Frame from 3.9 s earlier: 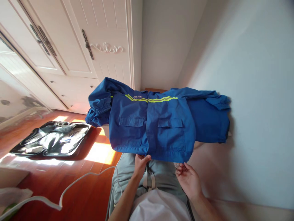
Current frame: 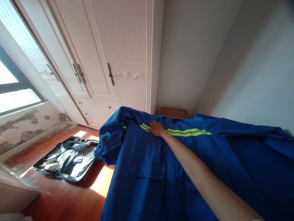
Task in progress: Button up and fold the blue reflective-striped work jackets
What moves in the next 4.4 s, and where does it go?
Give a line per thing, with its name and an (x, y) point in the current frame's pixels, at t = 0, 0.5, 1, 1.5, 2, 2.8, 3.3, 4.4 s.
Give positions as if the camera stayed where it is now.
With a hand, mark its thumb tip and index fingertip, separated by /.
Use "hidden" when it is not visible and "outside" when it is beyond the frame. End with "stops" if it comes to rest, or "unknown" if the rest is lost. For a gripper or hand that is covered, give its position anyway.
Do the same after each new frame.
blue work jacket with reflective stripes: (166, 161) (167, 163) (170, 161) (169, 162) (172, 157) (170, 154) stops
right hand: (147, 128)/(149, 123) (155, 131)/(154, 123) (179, 146)/(180, 138) (202, 153)/(203, 140) (239, 206)/(228, 183) (219, 134)/(215, 129) (277, 123)/(265, 122) (265, 110)/(266, 110)

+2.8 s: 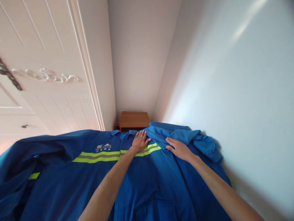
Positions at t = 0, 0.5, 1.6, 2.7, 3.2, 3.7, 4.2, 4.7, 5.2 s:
blue work jacket with reflective stripes: (124, 184) (125, 185) (125, 182) (121, 180) (123, 181) (127, 183) (124, 187) (123, 188) (121, 189)
left hand: (150, 139)/(146, 132) (150, 139)/(146, 132) (150, 139)/(146, 131) (166, 128)/(166, 126) (186, 134)/(187, 133) (180, 119)/(177, 123) (181, 119)/(178, 124) (184, 133)/(184, 124) (185, 144)/(178, 130)
right hand: (167, 146)/(165, 139) (199, 130)/(193, 129) (192, 119)/(193, 118) (210, 139)/(208, 139) (213, 126)/(216, 123) (225, 135)/(222, 132) (192, 185)/(186, 161) (253, 113)/(252, 115) (253, 83)/(244, 86)

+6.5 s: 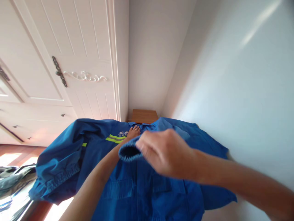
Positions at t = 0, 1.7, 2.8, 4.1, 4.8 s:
blue work jacket with reflective stripes: (138, 169) (141, 167) (144, 165) (138, 170) (138, 166)
right hand: (138, 145)/(147, 152) (183, 141)/(179, 133) (192, 140)/(183, 134) (166, 142)/(169, 135) (145, 132)/(145, 128)

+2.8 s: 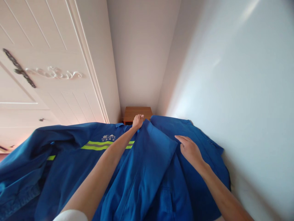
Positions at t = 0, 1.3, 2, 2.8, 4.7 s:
blue work jacket with reflective stripes: (126, 177) (121, 180) (124, 173) (123, 176) (96, 206)
right hand: (182, 143)/(173, 136) (154, 145)/(158, 136) (132, 134)/(134, 128) (125, 136)/(125, 130) (54, 175)/(52, 162)

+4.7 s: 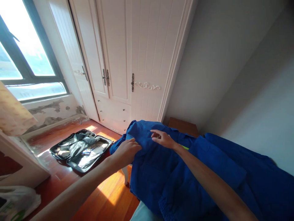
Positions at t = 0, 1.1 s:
right hand: (152, 139)/(149, 132) (145, 124)/(145, 113)

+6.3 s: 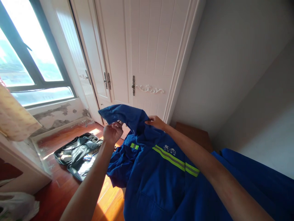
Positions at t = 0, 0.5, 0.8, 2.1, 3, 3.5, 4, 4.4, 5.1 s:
blue work jacket with reflective stripes: (179, 192) (179, 189) (179, 191) (196, 219) (193, 220) (194, 220) (188, 200) (189, 199) (186, 206)
left hand: (116, 121)/(114, 117) (138, 129)/(135, 131) (133, 123)/(130, 122) (159, 173)/(167, 166) (144, 143)/(145, 142) (145, 141)/(146, 142) (147, 146)/(146, 146) (146, 147)/(144, 148) (142, 153)/(141, 150)
right hand: (144, 123)/(145, 123) (139, 128)/(143, 125) (144, 126)/(149, 123) (188, 166)/(188, 162) unknown

